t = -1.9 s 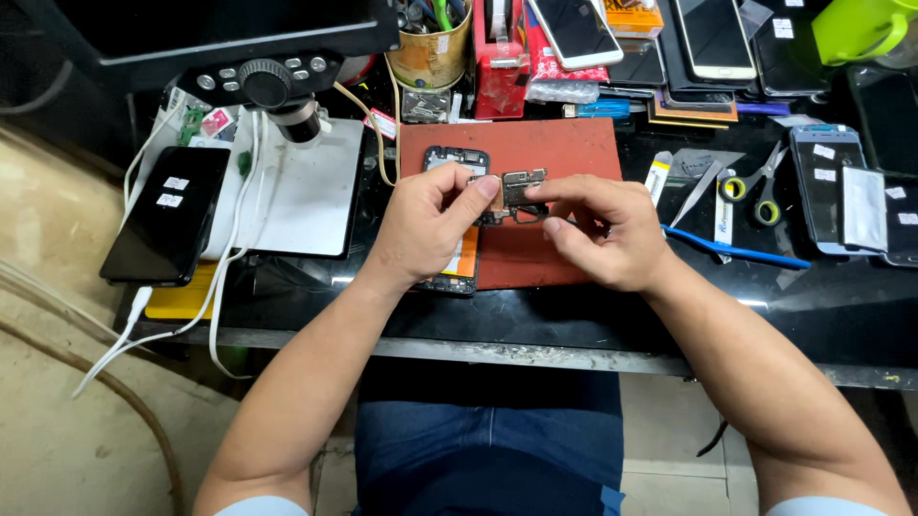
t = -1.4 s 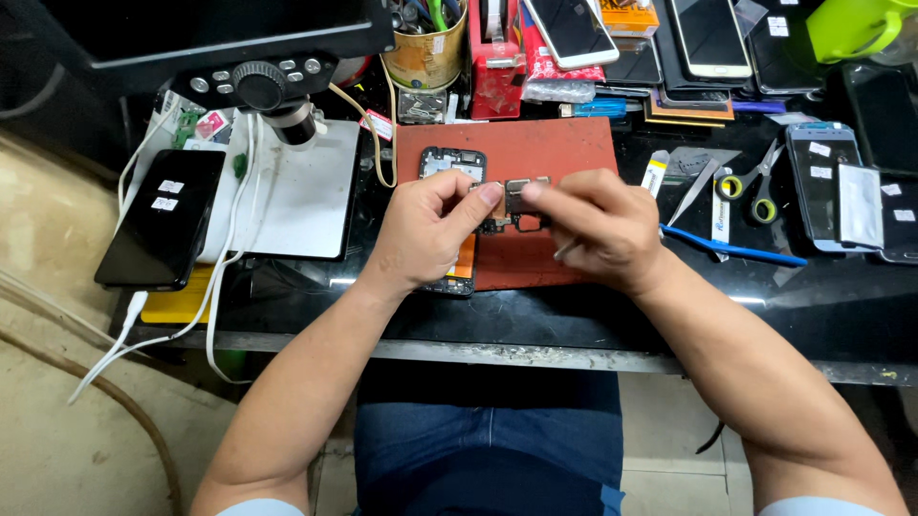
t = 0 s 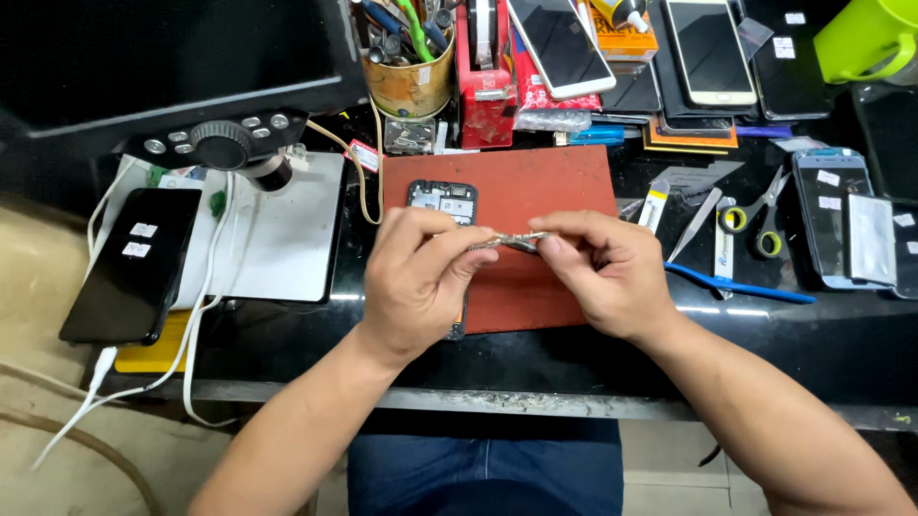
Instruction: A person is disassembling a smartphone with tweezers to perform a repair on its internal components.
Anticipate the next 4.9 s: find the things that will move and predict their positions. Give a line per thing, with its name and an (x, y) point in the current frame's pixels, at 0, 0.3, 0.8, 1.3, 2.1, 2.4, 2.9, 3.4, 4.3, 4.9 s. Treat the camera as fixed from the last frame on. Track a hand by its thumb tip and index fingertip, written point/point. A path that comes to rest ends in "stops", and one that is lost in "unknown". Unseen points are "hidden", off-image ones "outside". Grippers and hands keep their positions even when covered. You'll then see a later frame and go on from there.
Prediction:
long metal tweezers: hidden (630, 245) (628, 247) (629, 248) hidden hidden hidden (554, 226) stops
left hand: (490, 245)/(489, 235) (487, 251)/(489, 220) (486, 249)/(482, 211) (484, 246)/(483, 210) (485, 243)/(484, 203) (464, 227)/(455, 181) (478, 227)/(465, 191) (467, 209)/(468, 196) (556, 220)/(549, 203) (542, 220)/(537, 203)
right hand: (547, 239)/(534, 237) (566, 236)/(543, 212) (563, 244)/(549, 206) (559, 247)/(559, 177) (528, 235)/(538, 177) (558, 218)/(562, 160) (526, 240)/(529, 179) (567, 212)/(566, 181) outside outside

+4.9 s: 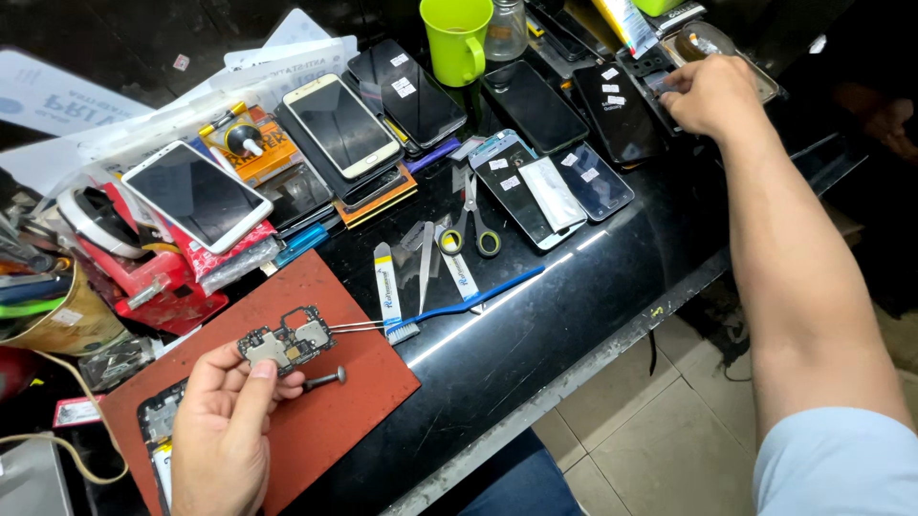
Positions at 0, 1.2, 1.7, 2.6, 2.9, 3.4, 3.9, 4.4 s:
tiny camera part with flex connector: hidden (687, 42) (328, 228) (264, 329) (247, 349) (248, 342) stops
left hand: (265, 366)/(256, 351) (250, 372)/(251, 355) (246, 368)/(225, 356) (249, 376)/(231, 350) (246, 380)/(224, 351) (251, 384)/(222, 349) (249, 383)/(221, 354) (246, 389)/(215, 359)
right hand: (663, 94)/(666, 83) (669, 75)/(676, 66) (338, 241)/(334, 220) (273, 337)/(270, 322) (255, 355)/(251, 342) (255, 348)/(251, 330) (258, 344)/(253, 325) (261, 346)/(253, 305)

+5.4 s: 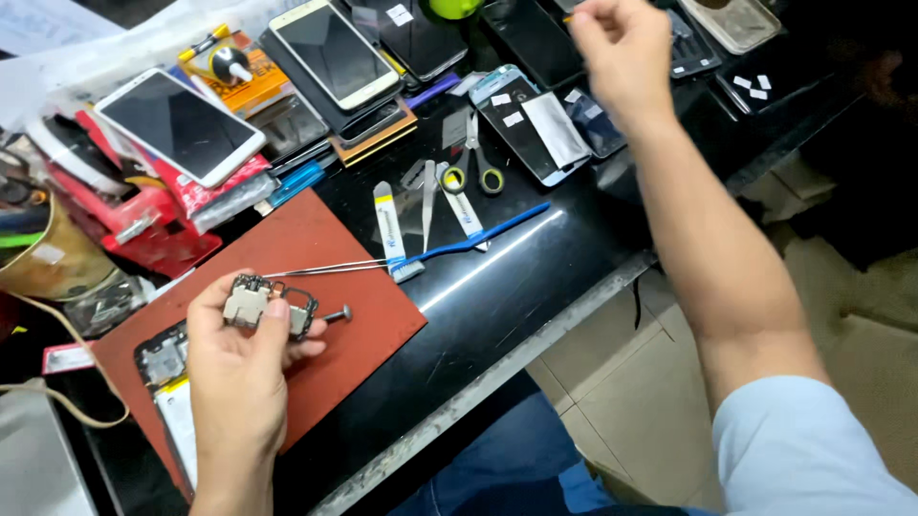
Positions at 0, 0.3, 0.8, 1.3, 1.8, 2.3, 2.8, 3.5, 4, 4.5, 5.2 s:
small camera module: hidden hidden hidden (676, 18) (466, 82) (285, 237) (304, 251) (285, 265) (276, 279) (259, 296) (250, 305)
left hand: (276, 301)/(248, 279) (281, 303)/(247, 282) (275, 301)/(247, 280) (271, 305)/(249, 278) (247, 308)/(242, 273) (214, 315)/(227, 270) (212, 312)/(232, 268) (268, 306)/(234, 279) (256, 304)/(232, 272) (270, 303)/(253, 272) (263, 302)/(254, 281)
right hand: (577, 17)/(572, 17) (703, 19)/(700, 18) (662, 34)/(674, 26) (668, 10)/(679, 12) (468, 76)/(451, 68) (295, 242)/(277, 223) (314, 257)/(299, 233) (295, 273)/(285, 256) (281, 281)/(271, 270) (272, 293)/(258, 288) (262, 304)/(245, 299)

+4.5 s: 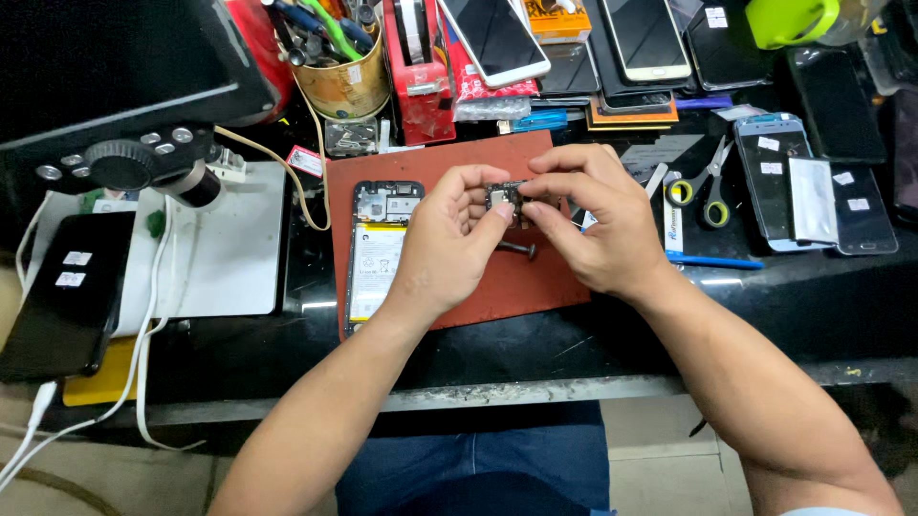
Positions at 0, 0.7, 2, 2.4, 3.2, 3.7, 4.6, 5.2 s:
small camera module: (519, 196) (511, 199) (491, 197) (494, 197) (498, 192) (502, 176) (501, 184) (509, 194)
left hand: (503, 208)/(504, 175) (502, 204)/(504, 183) (480, 200)/(477, 183) (482, 201)/(481, 179) (485, 197)/(485, 168) (492, 194)/(483, 164) (498, 196)/(490, 159) (508, 208)/(506, 169)
right hand: (530, 200)/(525, 190) (519, 205)/(515, 192) outside outside unknown

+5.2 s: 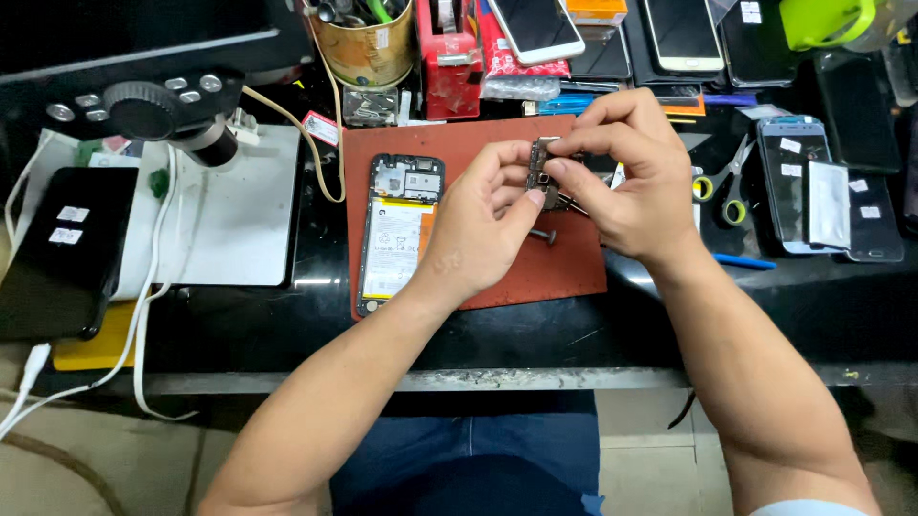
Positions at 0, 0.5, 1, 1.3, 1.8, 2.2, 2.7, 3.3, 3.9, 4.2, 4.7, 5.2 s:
tiny camera part with flex connector: (549, 155) (548, 171) (544, 172) (535, 175) (543, 166) (542, 162) (535, 168) (533, 166) (537, 166) (536, 166) (529, 168) (536, 165)
left hand: (539, 194)/(539, 152) (536, 178)/(543, 174) (532, 175)/(538, 180) (523, 176)/(526, 186) (527, 177)/(537, 166) (526, 176)/(537, 168) (528, 174)/(529, 175) (517, 175)/(528, 169) (521, 178)/(532, 167) (519, 176)/(529, 168) (511, 177)/(521, 173) (518, 180)/(531, 167)
right hand: (551, 158)/(554, 144) (550, 178)/(554, 163) (546, 180)/(551, 169) (540, 181)/(542, 172) (550, 164)/(554, 160) (548, 161)/(553, 156) (546, 168)/(547, 165) (544, 171)/(542, 169) (547, 165)/(547, 165) (547, 167)/(547, 168) (538, 175)/(540, 173) (547, 164)/(547, 164)

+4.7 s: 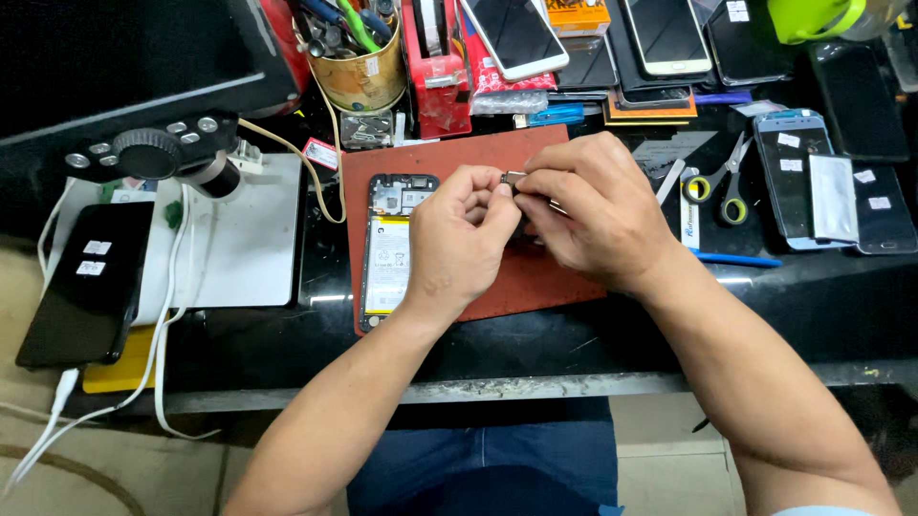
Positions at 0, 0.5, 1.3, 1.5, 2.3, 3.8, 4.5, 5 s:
left hand: (500, 190)/(510, 186) (506, 193)/(518, 179) (502, 188)/(511, 183) (499, 188)/(510, 186) (504, 191)/(516, 183) (492, 181)/(503, 176) (479, 187)/(480, 176) (485, 183)/(483, 171)
right hand: (521, 188)/(523, 186) (530, 177)/(530, 177) (526, 184)/(526, 184) (524, 187)/(524, 186) (527, 179)/(524, 183) (554, 166)/(553, 157) outside outside

